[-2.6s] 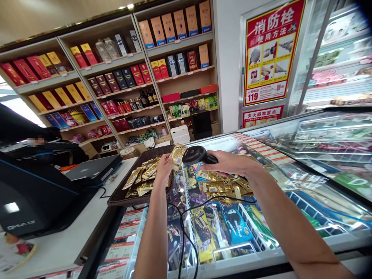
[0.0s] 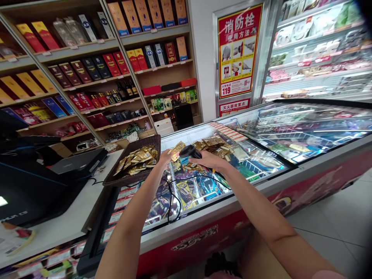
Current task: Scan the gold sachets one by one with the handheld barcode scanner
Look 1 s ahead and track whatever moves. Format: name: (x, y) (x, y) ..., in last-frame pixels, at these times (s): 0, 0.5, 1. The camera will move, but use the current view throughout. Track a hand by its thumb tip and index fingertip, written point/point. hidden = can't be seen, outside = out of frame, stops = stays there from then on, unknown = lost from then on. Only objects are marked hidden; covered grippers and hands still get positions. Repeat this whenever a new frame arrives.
black handheld barcode scanner: (190, 152) (184, 149) (176, 152)
gold sachet: (177, 150) (162, 150) (125, 164)
left hand: (174, 150)/(173, 149) (160, 151)/(159, 151) (127, 162)/(120, 160)
right hand: (187, 160)/(196, 162) (181, 159)/(189, 159) (174, 160)/(182, 161)

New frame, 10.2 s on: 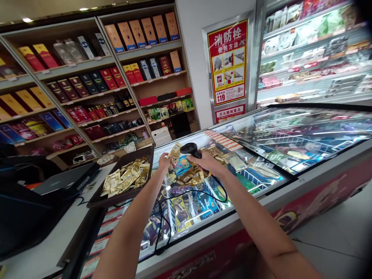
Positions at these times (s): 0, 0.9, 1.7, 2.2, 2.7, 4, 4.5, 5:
black handheld barcode scanner: (191, 150) (164, 161) (229, 147) (230, 148) (200, 151) (225, 149) (224, 149) (195, 148)
gold sachet: (175, 153) (111, 184) hidden hidden hidden hidden hidden hidden
gold sachet: hidden hidden hidden hidden hidden (198, 155) (198, 150) (178, 154)
left hand: (172, 154)/(170, 153) (125, 170)/(122, 171) (208, 149)/(204, 152) (205, 150)/(200, 149) unknown
right hand: (187, 157)/(194, 160) (160, 169)/(170, 171) (224, 152)/(229, 156) (225, 153)/(231, 156) (195, 157)/(203, 161) (220, 154)/(226, 158) (219, 154)/(223, 157) (190, 155)/(199, 160)

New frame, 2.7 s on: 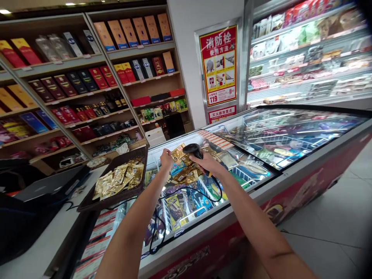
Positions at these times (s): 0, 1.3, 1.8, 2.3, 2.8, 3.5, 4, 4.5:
black handheld barcode scanner: (194, 150) (217, 148) (216, 148) (188, 148) (152, 162) (161, 148) (183, 136) (176, 142)
gold sachet: hidden (192, 155) (192, 150) (172, 154) (139, 164) hidden hidden hidden
gold sachet: hidden hidden hidden hidden hidden hidden (188, 160) (166, 155)
right hand: (189, 157)/(196, 160) (212, 153)/(218, 157) (212, 153)/(216, 156) (183, 155)/(192, 159) (149, 170)/(158, 172) (162, 159)/(169, 156) (183, 144)/(190, 144) (174, 147)/(183, 150)

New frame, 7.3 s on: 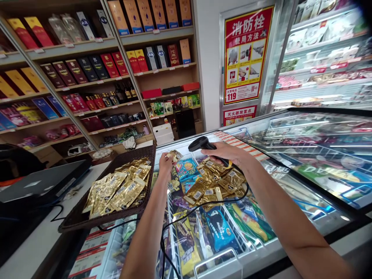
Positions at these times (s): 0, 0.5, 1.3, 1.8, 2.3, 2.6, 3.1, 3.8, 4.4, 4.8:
black handheld barcode scanner: (201, 144) (197, 145) (203, 160) (205, 155) (205, 155) (204, 152) (199, 143) (199, 143) (205, 140) (206, 139)
gold sachet: hidden (194, 194) (196, 195) (197, 192) (200, 189) (181, 165) (169, 147) (153, 150) hidden hidden
gold sachet: hidden hidden hidden hidden hidden hidden hidden hidden (202, 189) (189, 168)
left hand: (175, 153)/(171, 155) (169, 152)/(168, 154) (193, 175)/(185, 174) (191, 193)/(189, 182) (192, 172)/(185, 169) (176, 165)/(174, 160) (167, 152)/(167, 149) (153, 151)/(153, 149) (198, 204)/(201, 186) (183, 168)/(181, 165)
right hand: (201, 153)/(212, 156) (198, 154)/(207, 157) (211, 174)/(219, 170) (215, 171)/(220, 166) (214, 169)/(216, 166) (210, 165)/(215, 162) (200, 154)/(212, 157) (202, 155)/(212, 158) (207, 155)/(216, 152) (206, 155)/(216, 152)

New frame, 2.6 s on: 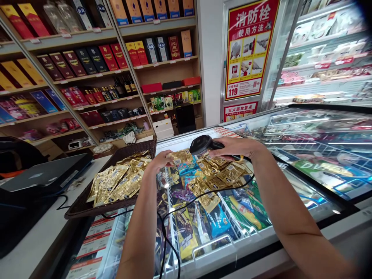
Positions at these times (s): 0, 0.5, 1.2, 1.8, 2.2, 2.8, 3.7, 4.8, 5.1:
black handheld barcode scanner: (203, 145) (199, 137) (199, 136) (204, 134) (205, 132) (202, 130) (209, 126) (212, 122) (205, 128)
gold sachet: (181, 157) (169, 139) (153, 143) hidden hidden hidden hidden hidden hidden
gold sachet: hidden hidden hidden (200, 182) (189, 162) (173, 144) hidden hidden hidden
gold sachet: hidden hidden hidden hidden hidden hidden hidden (177, 150) (170, 142)
left hand: (176, 159)/(174, 154) (167, 146)/(167, 143) (153, 145)/(153, 143) (196, 195)/(199, 179) (183, 162)/(180, 158) (170, 149)/(163, 149) unknown
right hand: (209, 157)/(214, 156) (200, 147)/(211, 151) (201, 148)/(211, 151) (206, 147)/(215, 146) (206, 147)/(215, 146) (202, 139)/(212, 147) (208, 136)/(217, 140) (213, 132)/(216, 138) (204, 138)/(213, 144)

